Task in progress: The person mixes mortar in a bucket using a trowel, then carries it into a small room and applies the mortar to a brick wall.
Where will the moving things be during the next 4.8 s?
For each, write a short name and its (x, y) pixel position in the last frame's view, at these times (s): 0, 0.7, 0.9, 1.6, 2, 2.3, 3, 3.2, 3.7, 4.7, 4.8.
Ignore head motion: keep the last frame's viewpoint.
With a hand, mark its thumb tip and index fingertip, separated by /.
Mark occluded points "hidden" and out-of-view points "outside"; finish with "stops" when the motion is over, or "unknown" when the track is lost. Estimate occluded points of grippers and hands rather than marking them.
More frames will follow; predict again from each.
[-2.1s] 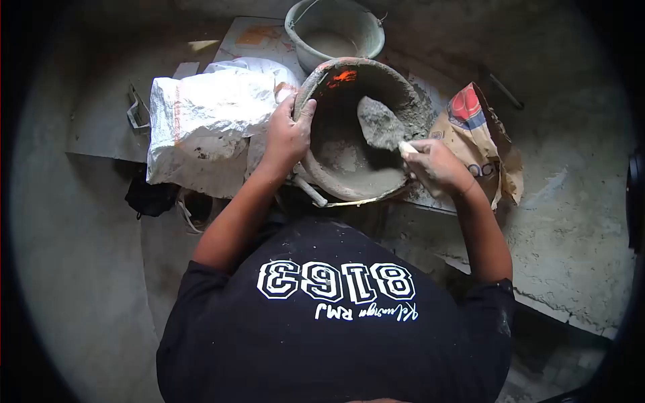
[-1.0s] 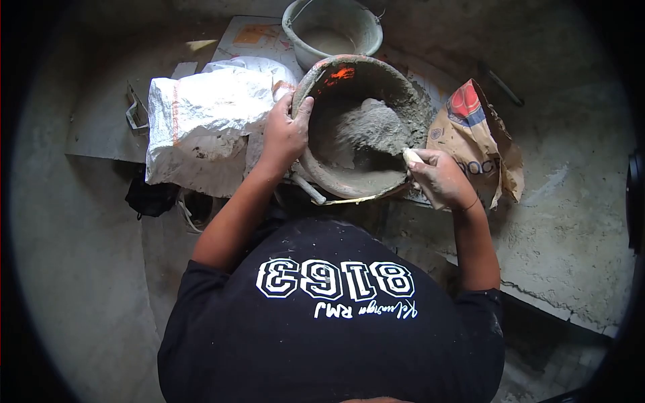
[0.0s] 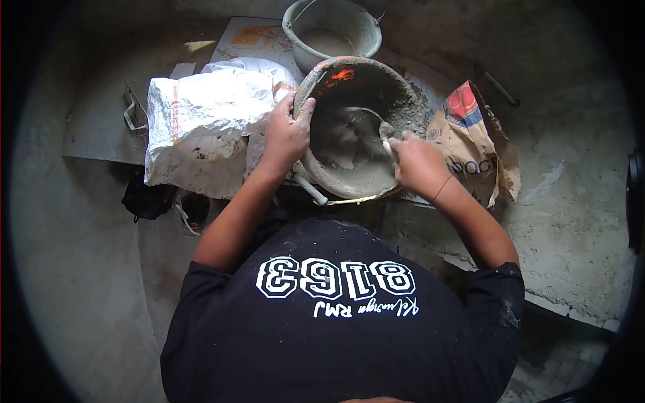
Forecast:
mortar-coated orange bucket: (361, 128) (391, 136) (394, 131) (391, 132) (399, 140) (391, 131) (373, 127) (369, 123) (398, 138) (402, 141) (398, 136)
wooden-handled trowel: (381, 127) (398, 116) (398, 130) (374, 155) (405, 158) (409, 125) (379, 177) (361, 171) (405, 140) (396, 141) (377, 156)
left hand: (312, 99)/(308, 96) (357, 112)/(365, 90) (357, 109)/(363, 87) (363, 117)/(375, 95) (369, 116)/(378, 96) (356, 102)/(364, 81) (350, 114)/(358, 93) (342, 113)/(353, 89) (368, 119)/(376, 96) (370, 111)/(377, 90) (367, 104)/(373, 84)
right hand: (406, 164)/(395, 146) (413, 134)/(408, 125) (411, 154)/(409, 145) (380, 172)/(377, 166) (402, 173)/(399, 166) (428, 168)/(418, 144) (385, 199)/(382, 175) (363, 190)/(358, 171) (425, 153)/(418, 151) (408, 173)/(398, 147) (402, 185)/(391, 163)

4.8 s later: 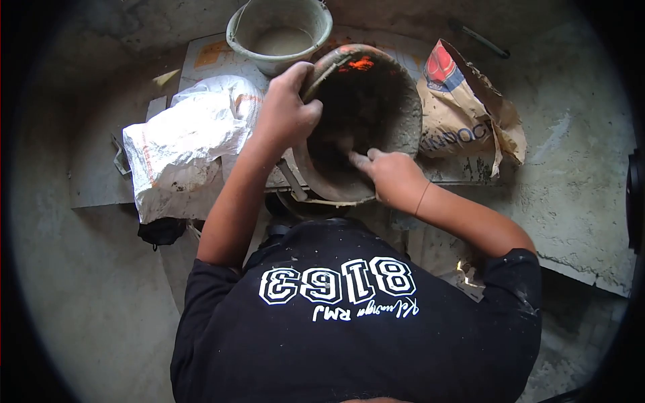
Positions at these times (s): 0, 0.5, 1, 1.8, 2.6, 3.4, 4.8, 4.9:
mortar-coated orange bucket: (357, 124) (346, 127) (330, 134) (367, 133) (369, 124) (349, 123) (336, 116) (330, 118)
wooden-handled trowel: (348, 148) (375, 94) (380, 165) (356, 158) (403, 118) (384, 135) (365, 142) (363, 138)
left hand: (313, 99)/(315, 75) (298, 112)/(301, 87) (318, 124)/(330, 92) (330, 120)/(340, 91) (328, 98)/(333, 70) (307, 101)/(314, 76) (285, 93)/(280, 76) (278, 91)/(273, 83)
right hand: (381, 174)/(364, 152) (407, 133)/(388, 108) (397, 200)/(391, 167) (381, 172)/(368, 167) (419, 167)/(415, 136) (411, 185)/(393, 155) (386, 186)/(384, 159) (397, 176)/(390, 148)

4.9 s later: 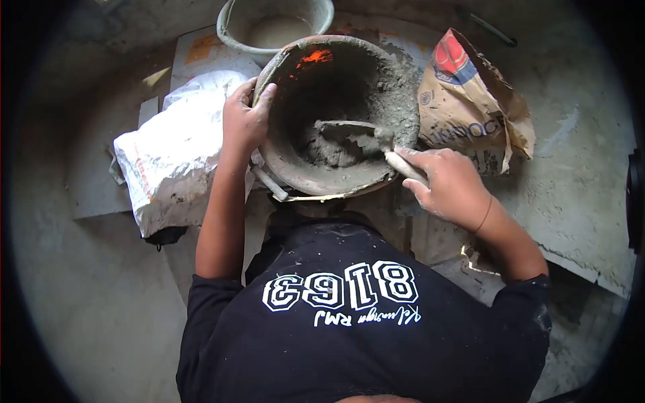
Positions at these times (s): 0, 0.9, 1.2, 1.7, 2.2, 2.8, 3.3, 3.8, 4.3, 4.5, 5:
mortar-coated orange bucket: (337, 116) (327, 114) (331, 113) (330, 112) (327, 112) (326, 111) (326, 112) (326, 111) (324, 113) (323, 113) (308, 112)
wooden-handled trowel: (375, 140) (352, 109) (378, 88) (356, 139) (343, 96) (367, 112) (371, 115) (359, 87) (348, 101) (360, 90) (307, 132)
right hand: (411, 181)/(403, 151) (371, 113)/(388, 105) (413, 105)/(422, 103) (397, 145)/(396, 144) (360, 126)/(363, 128) (415, 129)/(409, 119) (388, 118)/(398, 112) (382, 109)/(385, 109) (388, 119)/(386, 116) (381, 112)/(386, 112) (324, 154)/(326, 153)

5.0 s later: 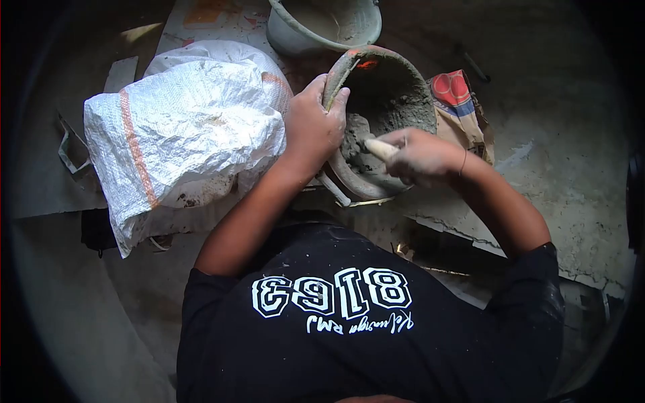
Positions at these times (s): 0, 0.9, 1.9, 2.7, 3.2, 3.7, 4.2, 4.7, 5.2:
mortar-coated orange bucket: (377, 123) (390, 126) (394, 125) (392, 126) (386, 128) (392, 124) (395, 127) (391, 128) (384, 127)
wooden-handled trowel: (365, 140) (403, 149) (424, 124) (409, 134) (390, 154) (389, 141) (455, 128) (466, 132) (423, 145)
right hand: (386, 166)/(378, 164) (448, 173)/(431, 160) (461, 149)/(449, 139) (447, 155)/(434, 149) (418, 190)/(412, 179) (413, 179)/(408, 155) (473, 180)/(473, 158) (482, 185)/(474, 167) (432, 182)/(432, 176)

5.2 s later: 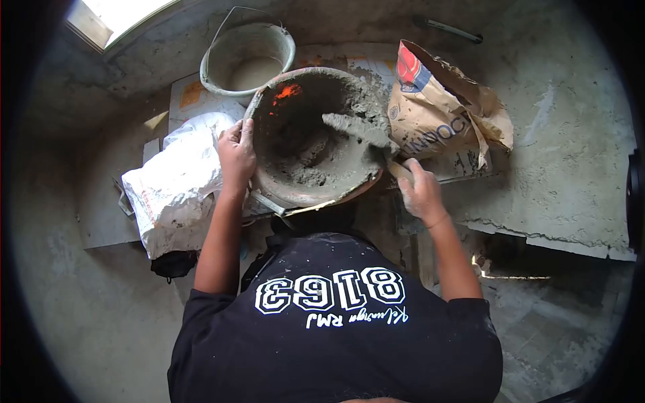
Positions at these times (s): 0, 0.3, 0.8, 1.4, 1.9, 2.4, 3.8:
wooden-handled trowel: (375, 139) (409, 105) (388, 124) (393, 123) (383, 106) (373, 134) (374, 133)
right hand: (398, 176)/(404, 170) (401, 159)/(405, 157) (419, 164)/(425, 148) (422, 163)/(429, 148) (406, 154)/(414, 139) (391, 160)/(394, 148) (392, 155)/(398, 146)

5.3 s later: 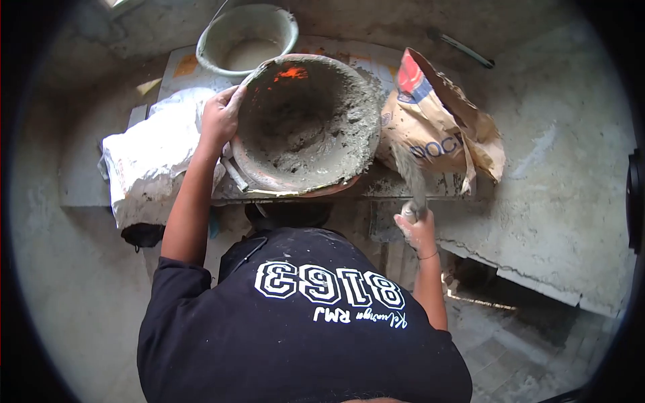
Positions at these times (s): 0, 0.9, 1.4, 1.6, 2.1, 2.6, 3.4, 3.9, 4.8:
mortar-coated orange bucket: (306, 125) (305, 132) (304, 125) (304, 125) (304, 125) (304, 125) (301, 125) (289, 123) (280, 123)
wooden-handled trowel: (413, 181) (373, 158) (356, 163) (354, 161) (349, 143) (401, 119) (394, 157) (309, 103) (296, 110)
left hand: (246, 88)/(249, 87) (278, 104)/(263, 62) (317, 157)/(348, 133) (312, 155)/(343, 137) (311, 147)/(327, 130) (264, 116)/(263, 98) (244, 95)/(239, 96) (240, 92)/(241, 103) (237, 93)/(238, 103)
right hand: (397, 216)/(405, 211) (373, 202)/(367, 193) (361, 210)/(359, 197) (358, 207)/(357, 195) (362, 181)/(357, 183) (398, 163)/(412, 145) (407, 185)/(411, 171) (328, 126)/(335, 126) (312, 131)/(319, 130)

